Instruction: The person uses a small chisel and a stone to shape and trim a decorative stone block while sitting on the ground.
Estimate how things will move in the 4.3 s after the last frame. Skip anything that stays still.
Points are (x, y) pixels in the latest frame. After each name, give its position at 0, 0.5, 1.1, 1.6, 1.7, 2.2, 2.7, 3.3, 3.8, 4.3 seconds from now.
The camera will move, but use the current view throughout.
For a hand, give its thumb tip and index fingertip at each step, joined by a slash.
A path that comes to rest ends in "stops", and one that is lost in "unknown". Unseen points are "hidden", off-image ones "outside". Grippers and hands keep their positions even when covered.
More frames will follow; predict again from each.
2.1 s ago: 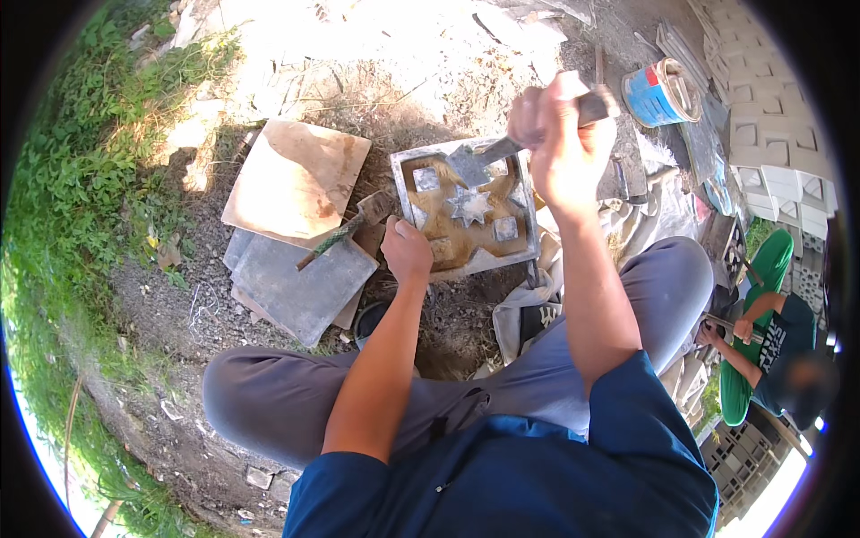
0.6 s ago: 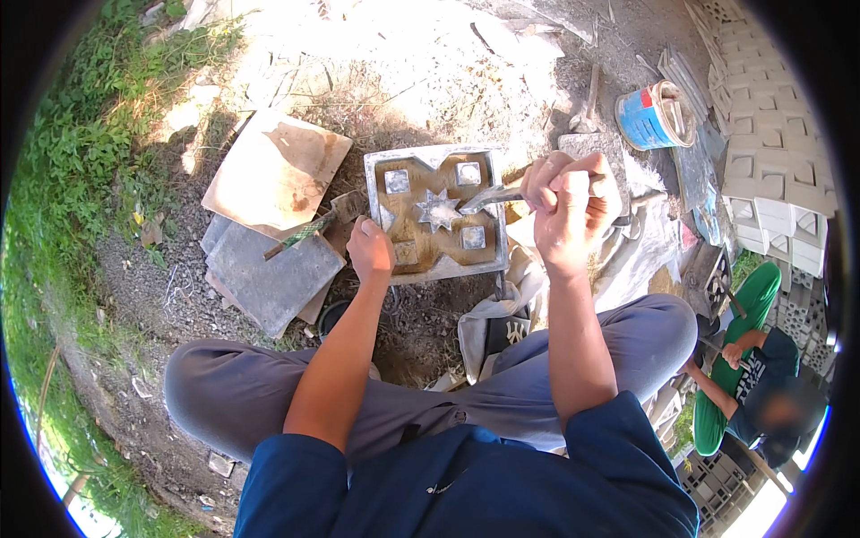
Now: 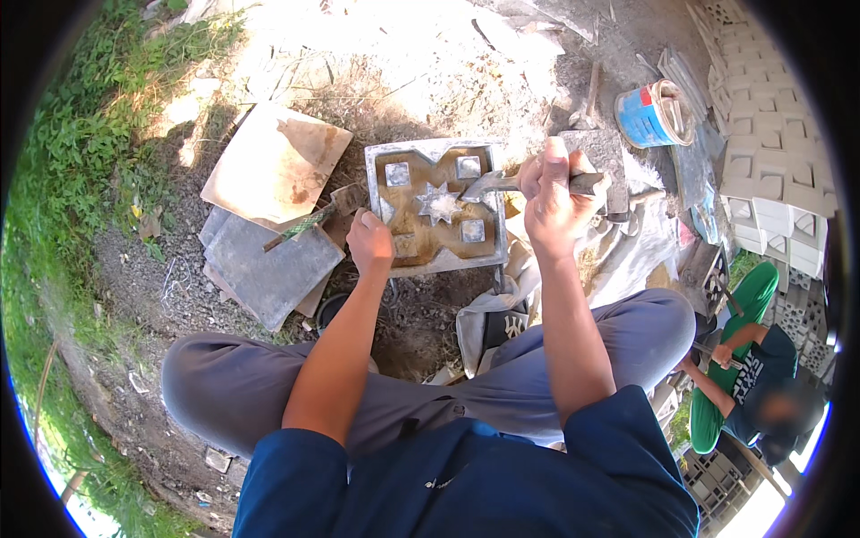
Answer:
flat metal chisel: (513, 184) (504, 181) (505, 182) (512, 177) (521, 182) (505, 185) (494, 182) (509, 190) (505, 194) (512, 222)
right hand: (540, 145)/(555, 193) (541, 131)/(552, 179) (532, 149)/(543, 187) (649, 158)/(571, 178) (654, 157)/(591, 187) (564, 120)/(561, 177) (547, 114)/(543, 171) (594, 130)/(586, 191) (565, 138)/(544, 175) (522, 185)/(529, 212)

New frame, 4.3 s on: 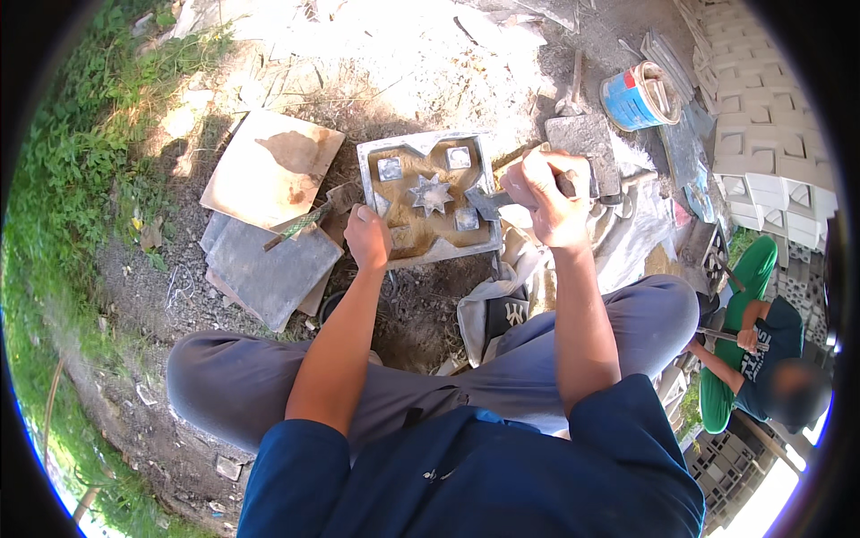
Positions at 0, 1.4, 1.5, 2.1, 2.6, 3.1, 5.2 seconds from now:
flat metal chisel: (508, 198) (492, 201) (497, 202) (481, 202) (495, 218) (490, 227) (468, 236)
right hand: (515, 162)/(524, 188) (532, 142)/(530, 193) (537, 150)/(535, 206) (491, 152)/(498, 194) (564, 152)/(561, 207) (562, 182)/(553, 237) (492, 223)/(509, 249)

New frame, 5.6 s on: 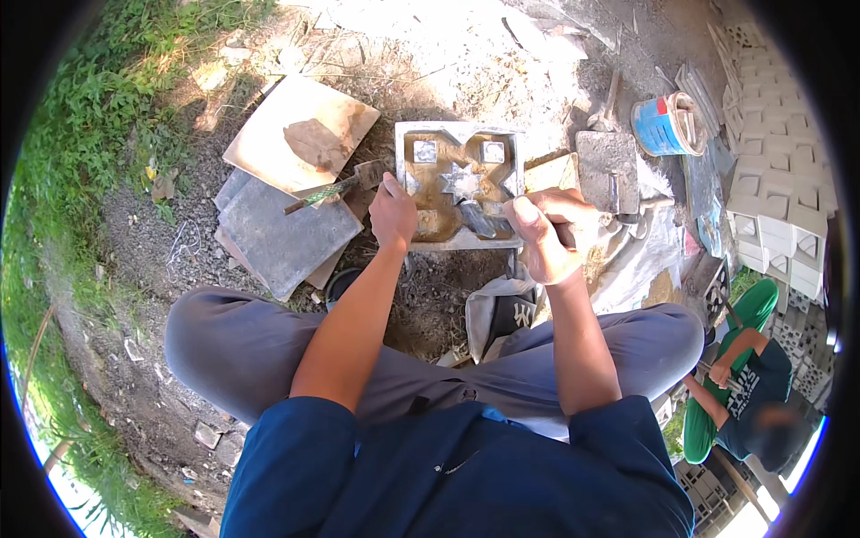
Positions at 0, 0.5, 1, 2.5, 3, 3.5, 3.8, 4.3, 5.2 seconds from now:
flat metal chisel: (505, 223) (503, 228) (496, 219) (466, 236) (465, 227) (460, 213) (454, 208) (471, 188) (587, 207)
left hand: (389, 176)/(396, 185) (390, 174)/(399, 184) (389, 174)/(399, 188) (393, 171)/(402, 185) (393, 177)/(402, 187) (385, 179)/(407, 191) (384, 179)/(411, 195) (387, 174)/(424, 177) (428, 161)/(413, 135)
right hand: (526, 205)/(550, 240) (517, 214)/(546, 249) (579, 215)/(526, 212) (485, 265)/(514, 274) (490, 182)/(504, 226) (551, 160)/(523, 217) (488, 142)/(483, 188) (503, 111)/(503, 160) (649, 284)/(633, 269)

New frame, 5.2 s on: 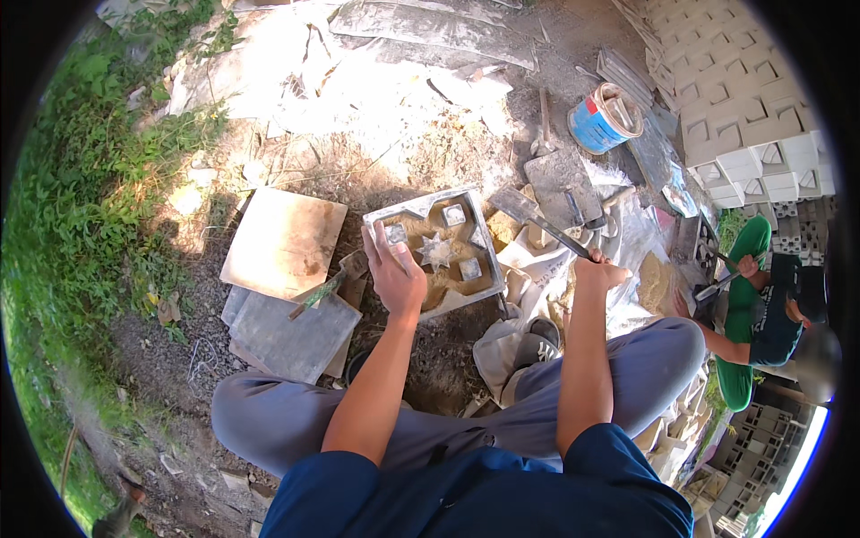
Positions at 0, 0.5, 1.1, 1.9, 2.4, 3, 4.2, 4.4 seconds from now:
flat metal chisel: (551, 230) (519, 232) (527, 231) stops
left hand: (397, 243)/(378, 223) (412, 250)/(383, 227) (409, 249)/(385, 230) (489, 243)/(465, 202) (542, 291)/(536, 258) (585, 284)/(585, 247) (508, 298)/(510, 277) (494, 264)/(496, 230)
right hand: (630, 274)/(610, 268) (567, 253)/(550, 251) (562, 277)/(540, 263) (653, 266)/(654, 228) (657, 300)/(656, 275) (632, 306)/(639, 276) (611, 339)/(612, 317) (626, 316)/(623, 290)

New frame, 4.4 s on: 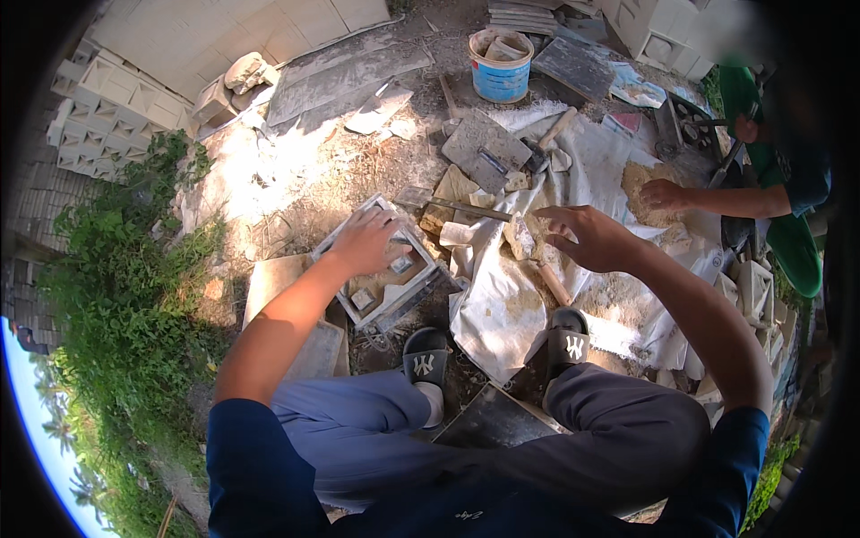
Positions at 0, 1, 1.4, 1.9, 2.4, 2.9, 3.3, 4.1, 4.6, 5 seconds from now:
white woven sack with lettering: (513, 269) (513, 269) (518, 274) (543, 268) (533, 268) stops
left hand: (406, 249)/(402, 221) (472, 239)/(433, 224) (469, 236)/(455, 233) (462, 248)/(439, 220) (441, 266)/(435, 236) (473, 291)/(493, 270) (510, 297)/(506, 271) (600, 320)/(610, 293) (623, 338)/(637, 316) (627, 341)/(641, 321)
right hand: (551, 238)/(538, 213) (541, 261)/(549, 262) (573, 273)/(588, 273) (608, 270)/(611, 277) (599, 294)/(611, 294) (564, 317)/(581, 283) (583, 311)/(595, 275) (696, 377)/(714, 357) (684, 366)/(700, 355) (688, 354)/(692, 349)

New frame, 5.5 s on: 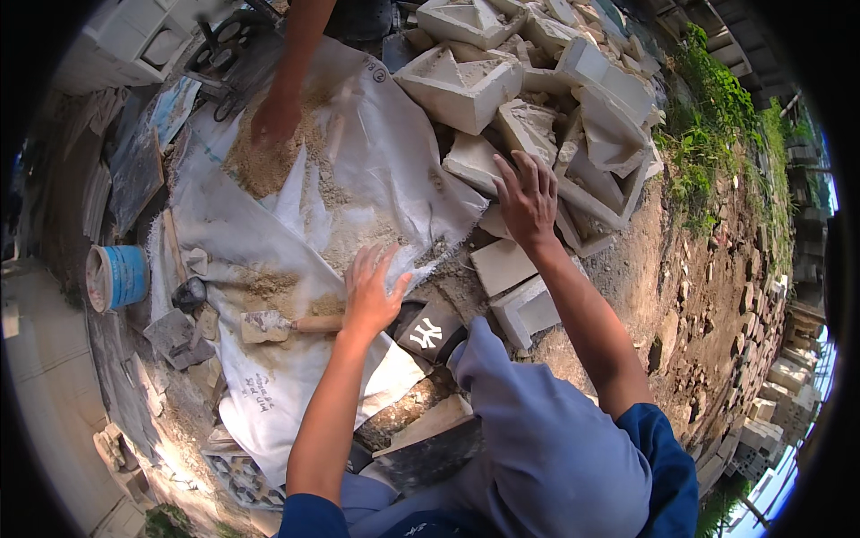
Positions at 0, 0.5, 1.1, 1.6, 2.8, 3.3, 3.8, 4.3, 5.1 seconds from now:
broken angular pale stone piece: (611, 134) (611, 134) (611, 134) (603, 134) (338, 276) (311, 325) (308, 335) (316, 333) (316, 333)
small flat stone chunk: (473, 163) (489, 172) (489, 172) (489, 172) (489, 172) (489, 172) (489, 172) (489, 172) hidden
broken patterned stone slab: (528, 132) (532, 136) (525, 152) (525, 152) (525, 152) (525, 152) (525, 152) (525, 152) hidden
right hand: (498, 186)/(499, 162) (536, 175)/(543, 150) (634, 133)/(654, 123) (626, 147)/(632, 137) (350, 278)/(351, 280) (324, 345)/(325, 344) (322, 356)/(326, 351) (298, 353)/(299, 340) (254, 492)/(233, 488)

